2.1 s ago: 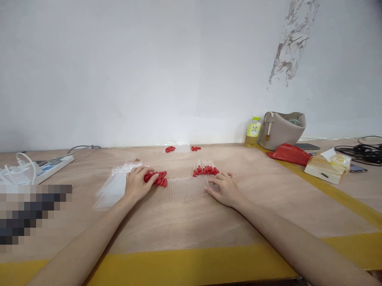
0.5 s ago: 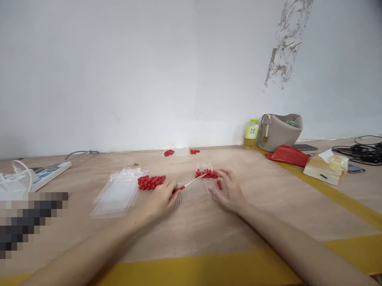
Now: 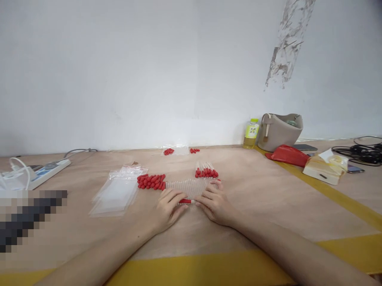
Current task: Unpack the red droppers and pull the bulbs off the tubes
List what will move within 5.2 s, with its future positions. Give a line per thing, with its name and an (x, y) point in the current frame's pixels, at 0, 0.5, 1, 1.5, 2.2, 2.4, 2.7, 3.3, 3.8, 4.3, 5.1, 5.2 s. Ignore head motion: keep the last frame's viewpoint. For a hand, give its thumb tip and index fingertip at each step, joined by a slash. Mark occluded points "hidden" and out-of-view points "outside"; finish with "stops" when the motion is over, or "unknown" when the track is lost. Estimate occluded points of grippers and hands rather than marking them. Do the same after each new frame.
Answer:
red dropper bulb: (185, 202) (176, 202) (145, 170) (142, 172) (138, 179) (138, 179) hidden hidden hidden hidden hidden hidden
clear glass dropper tube: (197, 202) (202, 202) (216, 180) (208, 188) hidden hidden hidden hidden hidden hidden hidden hidden
red dropper bulb: hidden hidden hidden hidden (197, 175) (197, 175) (197, 175) (196, 173) (178, 188) (183, 203) (162, 190) (155, 176)
clear glass dropper tube: hidden hidden hidden hidden hidden hidden hidden hidden (194, 183) (195, 203) (218, 186) (215, 176)
left hand: (185, 205)/(187, 199) (174, 203)/(175, 207) (143, 174)/(145, 166) (141, 172)/(139, 172) (137, 170)/(140, 172) (136, 169)/(138, 170) (175, 177)/(173, 177) (196, 175)/(191, 176) (174, 192)/(174, 193) (184, 205)/(187, 198) (162, 192)/(168, 190) (153, 181)/(158, 176)
right hand: (198, 203)/(194, 201) (207, 200)/(205, 203) (217, 180)/(213, 180) (206, 190)/(206, 185) (205, 195)/(207, 186) (209, 185)/(210, 183) (222, 173)/(221, 182) (224, 173)/(221, 180) (211, 186)/(209, 176) (197, 202)/(195, 202) (215, 186)/(212, 189) (217, 179)/(215, 179)

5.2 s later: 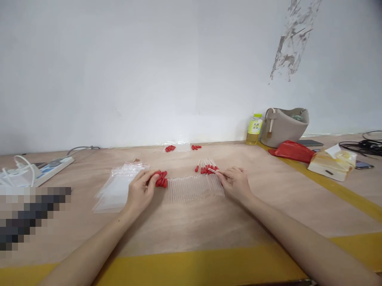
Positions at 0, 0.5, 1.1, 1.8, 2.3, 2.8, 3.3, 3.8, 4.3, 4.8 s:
red dropper bulb: (156, 173) (143, 166) (141, 176) hidden hidden hidden hidden hidden hidden hidden
clear glass dropper tube: (217, 172) (212, 183) (209, 187) hidden hidden hidden hidden hidden hidden hidden
red dropper bulb: (196, 169) (196, 169) (196, 169) (198, 170) (181, 177) (181, 197) (184, 210) (137, 167) (140, 169) (140, 177)
clear glass dropper tube: hidden hidden hidden hidden (193, 170) (193, 198) (196, 210) (211, 175) (208, 185) hidden
left hand: (154, 178)/(159, 173) (142, 168)/(139, 165) (141, 168)/(142, 170) (199, 167)/(194, 171) (181, 178)/(180, 180) (181, 199)/(182, 197) (177, 207)/(181, 209) (136, 172)/(141, 165) (140, 171)/(137, 170) (143, 170)/(142, 171)
right hand: (219, 176)/(216, 176) (213, 180)/(210, 181) (207, 190)/(209, 184) (227, 169)/(225, 173) (218, 177)/(219, 165) (197, 199)/(193, 197) (203, 206)/(204, 209) (215, 177)/(211, 178) (209, 184)/(209, 182) (205, 192)/(207, 183)

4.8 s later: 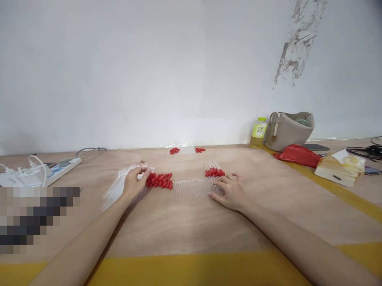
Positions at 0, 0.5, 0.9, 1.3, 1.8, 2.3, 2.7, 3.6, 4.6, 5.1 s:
red dropper bulb: (207, 174) (207, 174) (207, 173) (188, 172) (190, 197) (192, 205) (174, 195) (178, 187) (178, 186) (153, 168)
clear glass dropper tube: hidden hidden hidden (199, 164) (203, 198) (204, 205) (225, 187) (232, 174) (219, 185) (217, 188)
left hand: (150, 171)/(149, 172) (193, 176)/(191, 177) (211, 175)/(204, 175) (186, 175)/(185, 175) (184, 200)/(186, 201) (190, 204)/(190, 207) (174, 197)/(181, 195) (178, 189)/(182, 188) (178, 188)/(180, 187) (151, 171)/(151, 166)
right hand: (210, 194)/(213, 185) (232, 171)/(230, 177) (233, 171)/(231, 176) (224, 177)/(227, 166) (205, 199)/(201, 195) (207, 203)/(205, 205) (222, 188)/(218, 189) (233, 175)/(228, 175) (222, 186)/(218, 184) (218, 191)/(217, 185)

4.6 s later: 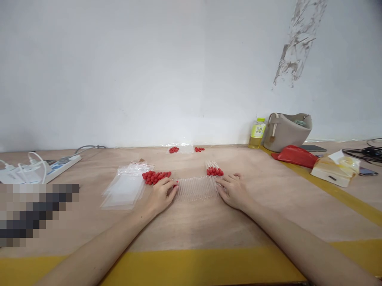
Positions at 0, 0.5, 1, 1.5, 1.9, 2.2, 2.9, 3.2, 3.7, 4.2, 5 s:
red dropper bulb: (176, 184) (152, 166) (146, 172) hidden hidden hidden hidden hidden hidden hidden hidden
red dropper bulb: hidden hidden (209, 173) (209, 173) (211, 169) (205, 166) (188, 195) (190, 201) (188, 201) (133, 164) (133, 173)
clear glass dropper tube: hidden hidden hidden hidden hidden (209, 162) (200, 197) (201, 201) (200, 201) (220, 177) (214, 186)
left hand: (177, 186)/(179, 186) (150, 169)/(150, 165) (152, 169)/(152, 167) (195, 175)/(191, 175) (215, 170)/(208, 169) (203, 167)/(202, 170) (185, 199)/(189, 193) (189, 201)/(191, 199) (187, 200)/(184, 200) (134, 167)/(136, 163) (136, 171)/(135, 171)
right hand: (219, 185)/(216, 183) (216, 189)/(215, 183) (216, 187)/(216, 181) (235, 169)/(231, 173) (235, 169)/(231, 172) (234, 169)/(230, 173) (203, 198)/(198, 197) (203, 201)/(201, 201) (204, 200)/(204, 203) (223, 177)/(220, 176) (211, 188)/(213, 184)

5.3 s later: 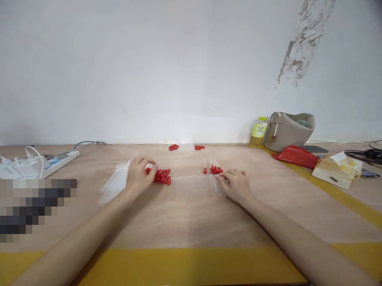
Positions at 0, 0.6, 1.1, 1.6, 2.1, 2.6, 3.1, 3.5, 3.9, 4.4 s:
red dropper bulb: (205, 171) (206, 170) (180, 185) (186, 195) (187, 201) (146, 163) (139, 164) (142, 172) (140, 172) hidden
clear glass dropper tube: hidden hidden (197, 183) (199, 196) (198, 201) (225, 173) (217, 183) (215, 186) hidden hidden
left hand: (156, 167)/(155, 167) (211, 162)/(210, 162) (184, 185)/(180, 187) (188, 198)/(187, 194) (182, 198)/(183, 200) (145, 168)/(149, 161) (141, 167)/(137, 165) (141, 168)/(140, 168) (135, 164)/(135, 164) (210, 169)/(206, 170)
right hand: (220, 176)/(220, 178) (231, 169)/(229, 171) (210, 188)/(212, 169) (200, 197)/(195, 193) (206, 197)/(205, 200) (227, 175)/(223, 174) (217, 182)/(215, 180) (211, 186)/(213, 181) (221, 176)/(221, 177) (237, 166)/(232, 171)

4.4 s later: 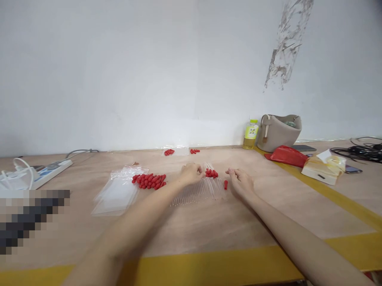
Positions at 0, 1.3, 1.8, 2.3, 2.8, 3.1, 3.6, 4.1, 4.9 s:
red dropper bulb: (207, 173) (184, 200) (186, 206) (166, 189) (135, 169) (138, 177) (138, 179) hidden hidden
clear glass dropper tube: hidden (196, 201) (196, 207) (208, 184) (208, 183) (206, 190) hidden hidden hidden
left hand: (204, 173)/(201, 174) (182, 203)/(182, 201) (188, 208)/(185, 208) (163, 190)/(168, 185) (136, 171)/(132, 167) (139, 173)/(138, 174) (137, 170)/(137, 169) (208, 172)/(203, 173) (198, 177)/(195, 178)
right hand: (230, 169)/(226, 174) (197, 201)/(193, 198) (197, 205)/(197, 206) (212, 185)/(209, 186) (209, 183)/(207, 184) (203, 189)/(204, 187) (208, 184)/(209, 184) (228, 171)/(227, 175) (221, 175)/(220, 170)

